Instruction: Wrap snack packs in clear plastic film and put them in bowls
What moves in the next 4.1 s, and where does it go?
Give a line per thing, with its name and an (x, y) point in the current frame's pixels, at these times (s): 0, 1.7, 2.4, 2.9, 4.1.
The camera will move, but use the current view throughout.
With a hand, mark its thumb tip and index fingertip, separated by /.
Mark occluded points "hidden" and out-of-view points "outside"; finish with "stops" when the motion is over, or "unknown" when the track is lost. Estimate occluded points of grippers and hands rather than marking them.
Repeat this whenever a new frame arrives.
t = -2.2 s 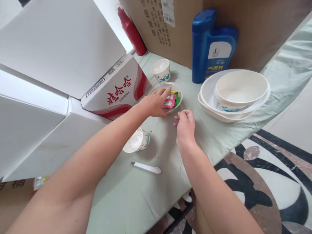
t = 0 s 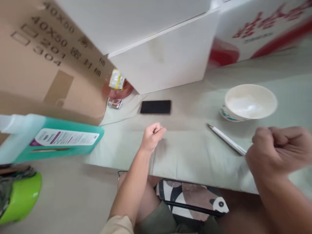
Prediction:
snack packs in clear plastic film: (117, 80) (118, 83) (117, 75) (117, 103) (125, 121)
left hand: (168, 126)/(154, 132) (114, 125)/(115, 132) (112, 125)/(113, 132) (88, 133)/(101, 138) (87, 132)/(101, 138)

